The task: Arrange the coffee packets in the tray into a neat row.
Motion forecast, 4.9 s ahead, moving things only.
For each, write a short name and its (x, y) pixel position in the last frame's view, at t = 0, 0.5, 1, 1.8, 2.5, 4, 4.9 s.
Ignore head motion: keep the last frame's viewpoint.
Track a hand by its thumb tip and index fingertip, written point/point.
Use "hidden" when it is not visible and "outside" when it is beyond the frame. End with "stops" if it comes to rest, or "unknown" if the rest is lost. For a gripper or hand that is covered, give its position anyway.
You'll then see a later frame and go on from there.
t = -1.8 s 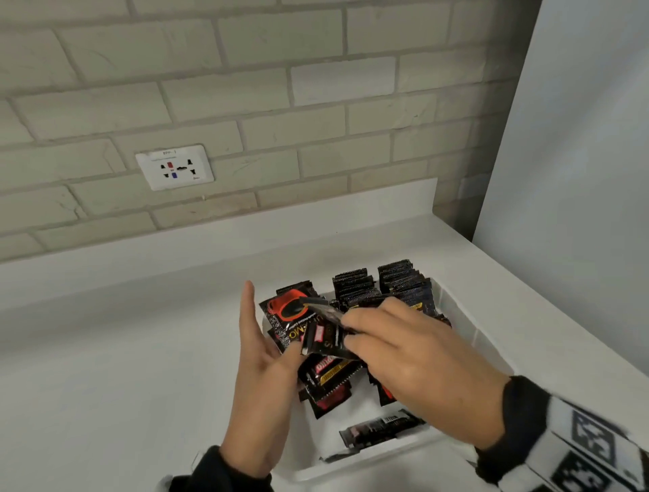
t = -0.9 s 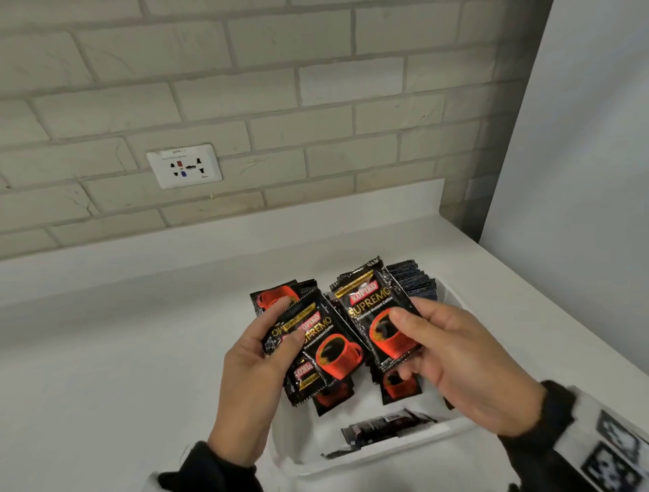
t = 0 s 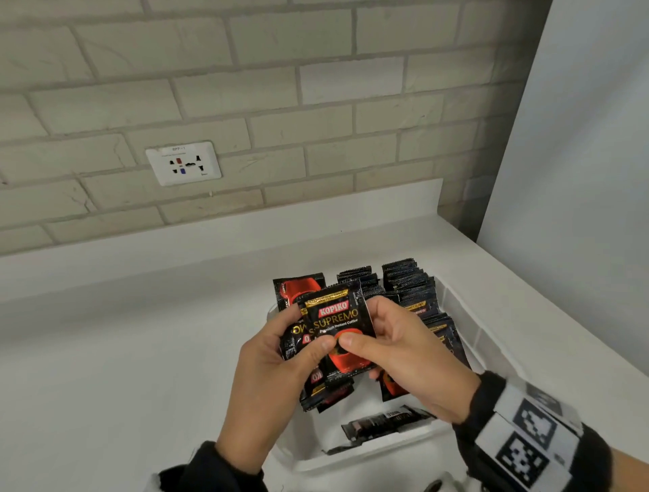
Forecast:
small bunch of black coffee packets: (338, 327) (327, 322) (315, 372) (319, 379) hidden hidden hidden
fanned bunch of black coffee packets: (303, 345) (289, 303) (215, 329) (239, 334) (338, 324) (354, 315) (403, 368)
left hand: (334, 344)/(327, 303) (314, 327)/(315, 286) (241, 330)/(228, 294) (263, 337)/(255, 296) (342, 329)/(293, 259) (353, 318)/(338, 298) (362, 384)/(366, 363)
right hand: (336, 335)/(336, 316) (317, 304)/(304, 290) (319, 371)/(311, 361) (320, 344)/(299, 323) (343, 347)/(352, 335) (365, 316)/(366, 311) (399, 358)/(389, 339)

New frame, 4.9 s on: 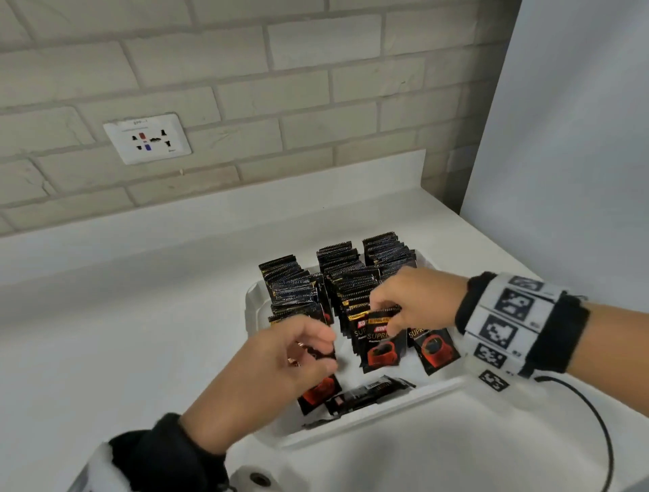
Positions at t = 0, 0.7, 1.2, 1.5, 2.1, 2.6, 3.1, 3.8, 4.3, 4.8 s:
thin stack of black coffee packets: (365, 397) (365, 397) (365, 397) (342, 406) (338, 394) (334, 324) (345, 329) (343, 339) (358, 320) (322, 285)
left hand: (338, 360)/(341, 338) (343, 376)/(349, 359) (320, 424)/(321, 392) (319, 422)/(329, 380) (311, 385)/(316, 352) (337, 359)/(325, 316) (346, 352)/(347, 329) (339, 333)/(336, 326) (316, 326)/(326, 310) (329, 306)/(324, 270)
right hand: (378, 331)/(368, 314) (371, 312)/(355, 284) (378, 441)/(342, 381) (369, 430)/(332, 382) (336, 392)/(335, 390) (340, 317)/(334, 298) (350, 325)/(360, 312) (356, 356)/(352, 345) (393, 336)/(381, 322) (320, 292)/(335, 232)

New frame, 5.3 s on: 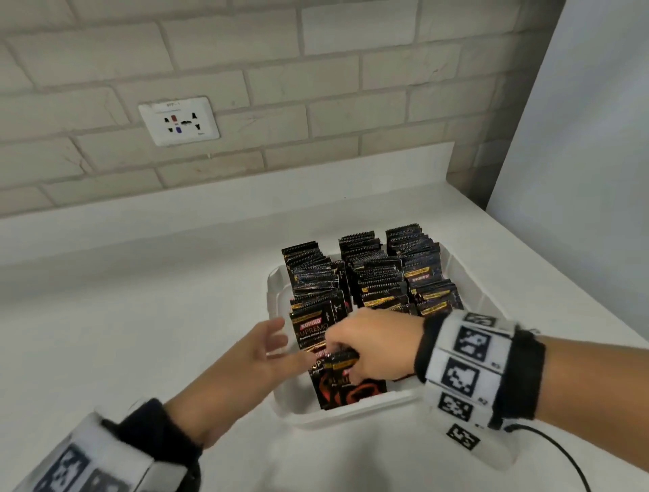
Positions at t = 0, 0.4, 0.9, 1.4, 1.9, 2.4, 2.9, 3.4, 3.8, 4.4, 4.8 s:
thin stack of black coffee packets: (347, 373) (322, 343) (328, 343) (323, 344) (326, 350) hidden hidden hidden hidden hidden hidden
row of black coffee packets: (314, 299) (311, 290) (314, 296) (317, 300) (317, 297) (319, 298) (321, 307) (319, 311) (316, 308) (318, 313) (319, 315)
left hand: (328, 354)/(297, 308) (345, 372)/(325, 327) (324, 345)/(310, 300) (318, 345)/(315, 292) (342, 338)/(323, 289) (338, 340)/(329, 283) (308, 282)/(325, 276) (296, 256)/(332, 268) (283, 257)/(320, 266) (282, 245)/(321, 256) (282, 244)/(321, 254)
right hand: (340, 372)/(321, 348) (319, 330)/(312, 311) (321, 319)/(324, 290) (323, 365)/(327, 358) (316, 334)/(318, 319) (332, 321)/(323, 301) (313, 250)/(315, 279) (328, 256)/(326, 295) (317, 262)/(313, 251) (334, 252)/(341, 249) (334, 250)/(340, 254)

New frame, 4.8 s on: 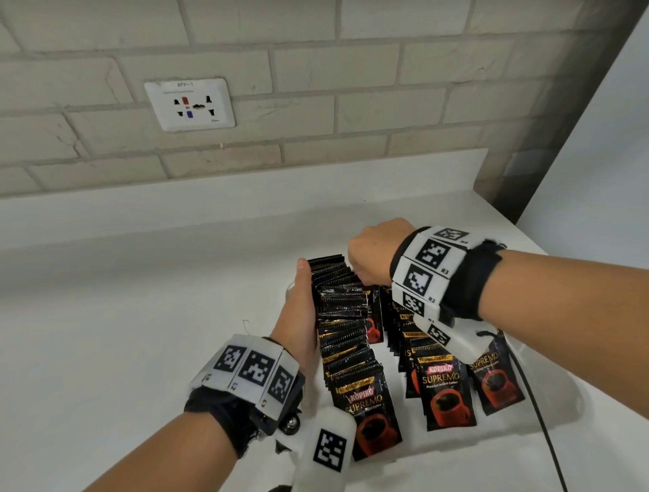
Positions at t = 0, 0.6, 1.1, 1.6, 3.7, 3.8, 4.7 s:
row of black coffee packets: (345, 343) (345, 343) (344, 344) (342, 338) (364, 348) (361, 347) (350, 332)
right hand: (363, 267)/(372, 274) (360, 272)/(345, 261) (360, 241)/(349, 232) (336, 240)/(343, 264) (371, 277)/(356, 291) (371, 260)/(342, 277) (358, 239)/(334, 265)

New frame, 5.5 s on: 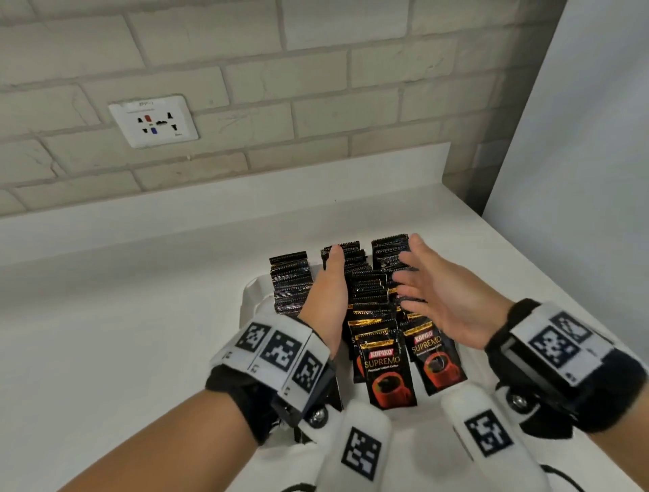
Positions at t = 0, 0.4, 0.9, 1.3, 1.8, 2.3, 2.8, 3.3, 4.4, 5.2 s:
left hand: (338, 244)/(351, 260) (332, 241)/(330, 262) (332, 246)/(341, 253) (339, 243)/(362, 270) (338, 240)/(357, 266) (336, 250)/(366, 274) (331, 246)/(360, 270) (328, 246)/(360, 268) (325, 233)/(344, 259) (326, 236)/(352, 262)
right hand: (404, 237)/(393, 251) (410, 280)/(387, 279) (412, 303)/(386, 290) (394, 307)/(389, 294) (389, 311)/(386, 306) (382, 316)/(381, 312) (384, 302)/(376, 284) (385, 296)/(374, 273) (362, 235)/(350, 254) (363, 225)/(356, 240)

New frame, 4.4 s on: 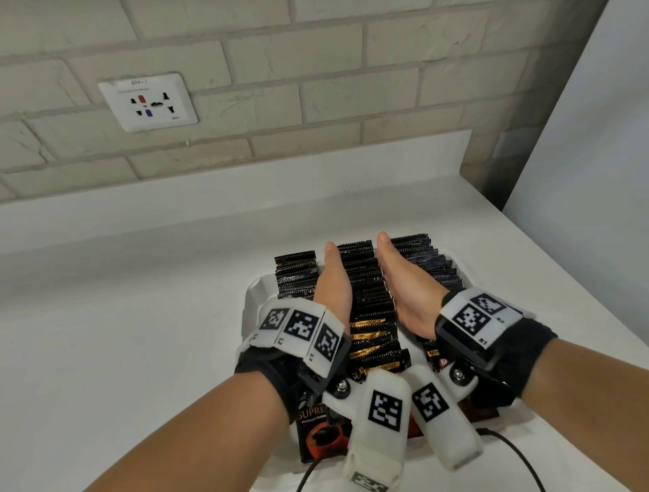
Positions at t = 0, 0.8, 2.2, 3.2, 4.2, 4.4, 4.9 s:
row of black coffee packets: (371, 320) (372, 320) (375, 335) (375, 321) (376, 316) stops
left hand: (337, 232)/(355, 258) (337, 235)/(364, 262) (373, 368)/(373, 311) (356, 336)/(364, 312) (373, 346)/(342, 276) (372, 342)/(342, 274) (375, 342)/(333, 276)
right hand: (378, 235)/(362, 254) (379, 225)/(370, 239) (411, 410)/(396, 404) (391, 415)/(379, 395) (389, 414)/(377, 400) (391, 390)/(399, 395) (408, 275)/(388, 290)

